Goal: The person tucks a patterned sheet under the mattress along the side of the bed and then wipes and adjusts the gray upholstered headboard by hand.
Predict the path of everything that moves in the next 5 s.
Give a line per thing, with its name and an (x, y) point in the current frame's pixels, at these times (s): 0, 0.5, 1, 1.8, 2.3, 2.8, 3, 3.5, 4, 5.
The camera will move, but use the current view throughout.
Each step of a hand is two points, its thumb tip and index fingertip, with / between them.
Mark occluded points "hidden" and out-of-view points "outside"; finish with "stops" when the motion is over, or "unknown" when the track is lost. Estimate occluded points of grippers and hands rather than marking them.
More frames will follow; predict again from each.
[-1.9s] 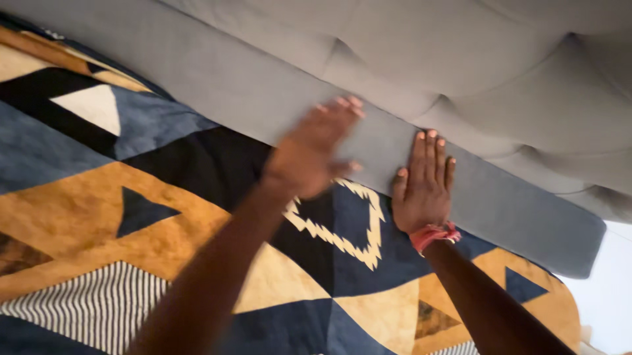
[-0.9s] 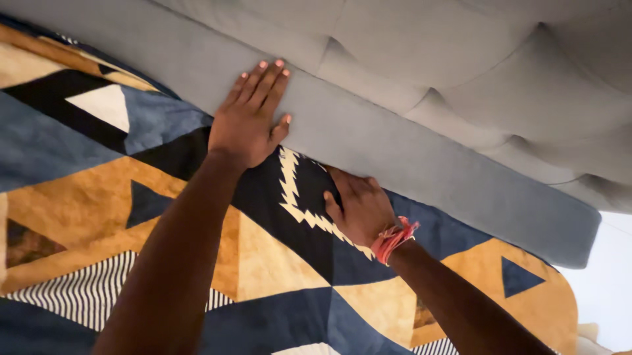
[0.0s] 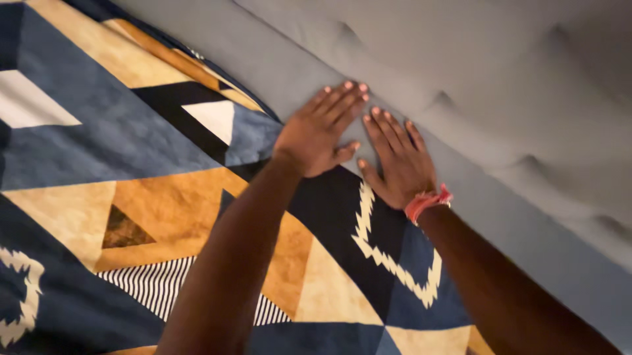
patterned bed sheet: (173, 212) (173, 212) (173, 212) (173, 212) (173, 212) (173, 212) (173, 212) (221, 232) (220, 229) (195, 213)
left hand: (358, 145)/(364, 94) (357, 145)/(367, 94) (357, 145)/(366, 95) (353, 147)/(362, 97) (349, 140)/(360, 98) (318, 126)/(332, 80) (292, 103)/(307, 63) (264, 135)/(270, 118) (258, 124)/(262, 123) (235, 106)/(230, 104)
right hand: (361, 162)/(369, 116) (363, 163)/(371, 115) (361, 163)/(369, 117) (354, 166)/(367, 118) (346, 155)/(368, 113) (358, 157)/(383, 115) (370, 155)/(396, 120) (264, 163)/(271, 124) (257, 157)/(264, 131) (224, 141)/(238, 112)

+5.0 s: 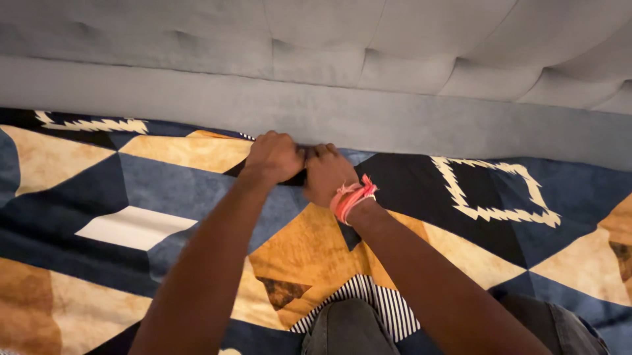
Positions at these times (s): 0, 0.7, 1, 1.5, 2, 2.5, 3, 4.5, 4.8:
patterned bed sheet: (316, 251) (327, 249) (338, 250) (340, 243) (344, 247) (360, 250) (387, 254) (507, 269) (527, 273)
left hand: (302, 152)/(293, 155) (305, 154)/(300, 158) (305, 156)/(299, 148) (316, 163)/(313, 157) (319, 158)/(312, 161) (321, 163)/(317, 157) (322, 166)/(318, 154) (486, 190)/(482, 171) (478, 184)/(485, 161)
right hand: (311, 181)/(309, 154) (330, 187)/(329, 151) (324, 178)/(327, 162) (330, 180)/(332, 149) (326, 180)/(329, 170) (333, 186)/(342, 155) (408, 185)/(404, 151) (500, 188)/(491, 171) (508, 200)/(507, 169)

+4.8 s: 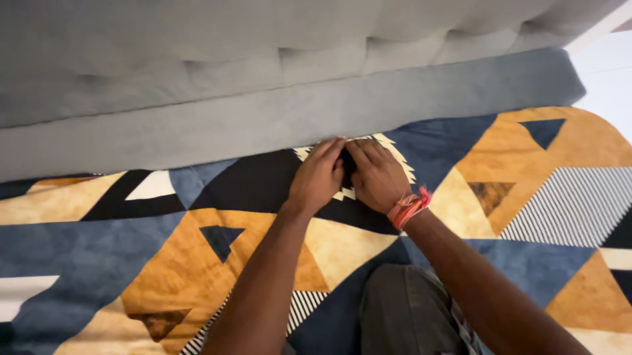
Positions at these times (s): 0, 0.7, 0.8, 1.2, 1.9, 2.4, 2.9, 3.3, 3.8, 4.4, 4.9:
patterned bed sheet: (341, 247) (304, 246) (304, 246) (323, 241) (401, 235) (404, 234) (426, 228) (431, 224) (452, 225) (457, 225) (421, 226)
left hand: (337, 162)/(338, 138) (267, 166)/(267, 151) (271, 164)/(270, 153) (284, 164)/(278, 164) (385, 153)/(376, 141) (414, 152)/(414, 128) (436, 148)/(436, 126) (445, 144)/(439, 136) (479, 146)/(478, 126) (488, 138)/(480, 121) (427, 151)/(427, 128)
right hand: (358, 172)/(348, 143) (366, 143)/(365, 141) (365, 141)/(368, 143) (380, 160)/(371, 136) (432, 138)/(424, 128) (427, 140)/(421, 130) (474, 135)/(466, 121) (495, 135)/(486, 117) (519, 123)/(507, 114) (563, 119)/(551, 111) (488, 134)/(485, 118)

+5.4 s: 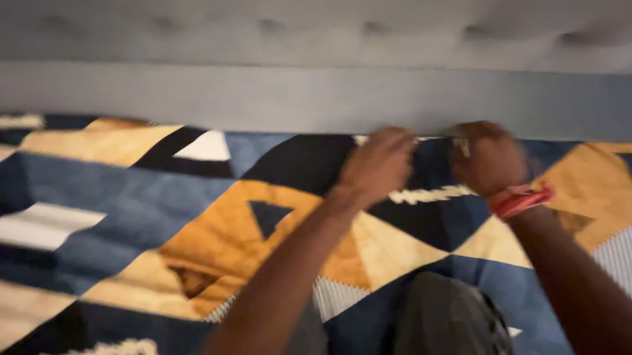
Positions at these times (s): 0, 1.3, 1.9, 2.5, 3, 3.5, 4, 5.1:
patterned bed sheet: (276, 242) (190, 236) (134, 238) (88, 234) (23, 255) (25, 256) (75, 221) (75, 221)
left hand: (404, 160)/(413, 138) (200, 155)/(194, 137) (120, 148)/(125, 126) (117, 155)/(123, 134) (77, 146)/(78, 145) (94, 137)/(99, 142) (105, 140)/(91, 115) (276, 121)/(269, 82)
right hand: (460, 142)/(457, 131) (202, 158)/(198, 139) (202, 164)/(194, 135) (147, 166)/(140, 137) (141, 169)/(130, 136) (111, 176)/(108, 144) (194, 144)/(174, 108) (257, 116)/(273, 73)

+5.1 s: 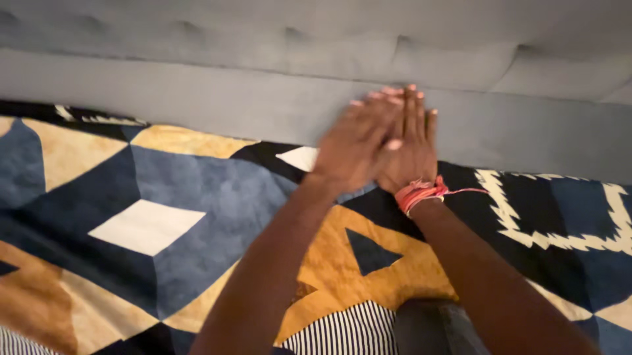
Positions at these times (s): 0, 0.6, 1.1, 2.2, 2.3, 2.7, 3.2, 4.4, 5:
left hand: (395, 144)/(393, 100) (313, 112)/(296, 67) (343, 122)/(332, 79) (281, 106)/(254, 68) (290, 112)/(269, 70) (280, 111)/(270, 70) (310, 120)/(295, 73) (252, 109)/(230, 67) (203, 108)/(185, 68)
right hand: (371, 135)/(396, 91) (377, 128)/(404, 83) (378, 127)/(403, 82) (313, 120)/(304, 75) (313, 120)/(306, 76) (317, 118)/(307, 74) (314, 121)/(307, 74) (313, 122)/(302, 75) (263, 103)/(262, 72)

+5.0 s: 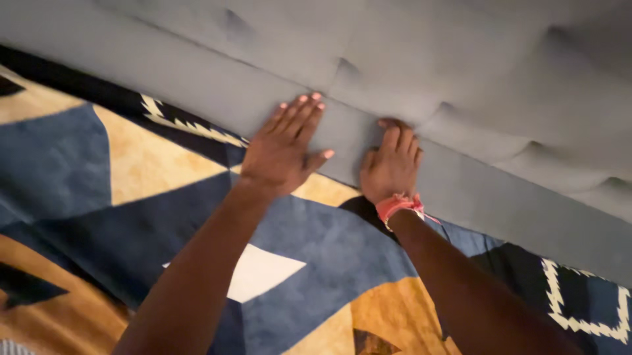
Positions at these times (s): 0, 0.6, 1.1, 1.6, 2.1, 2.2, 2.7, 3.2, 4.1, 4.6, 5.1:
left hand: (330, 152)/(317, 103) (362, 170)/(355, 117) (311, 151)/(303, 94) (276, 123)/(263, 72) (303, 147)/(308, 98) (296, 135)/(295, 86) (292, 130)/(290, 81) (269, 116)/(277, 75) (269, 138)/(272, 85) (217, 95)/(204, 41) (241, 112)/(238, 61)
right hand: (375, 152)/(384, 123) (376, 154)/(388, 125) (378, 153)/(388, 120) (375, 155)/(387, 124) (373, 156)/(389, 126) (376, 158)/(392, 130) (376, 156)/(391, 128) (277, 120)/(295, 82) (265, 111)/(290, 78) (268, 105)/(295, 76) (266, 104)/(294, 75)

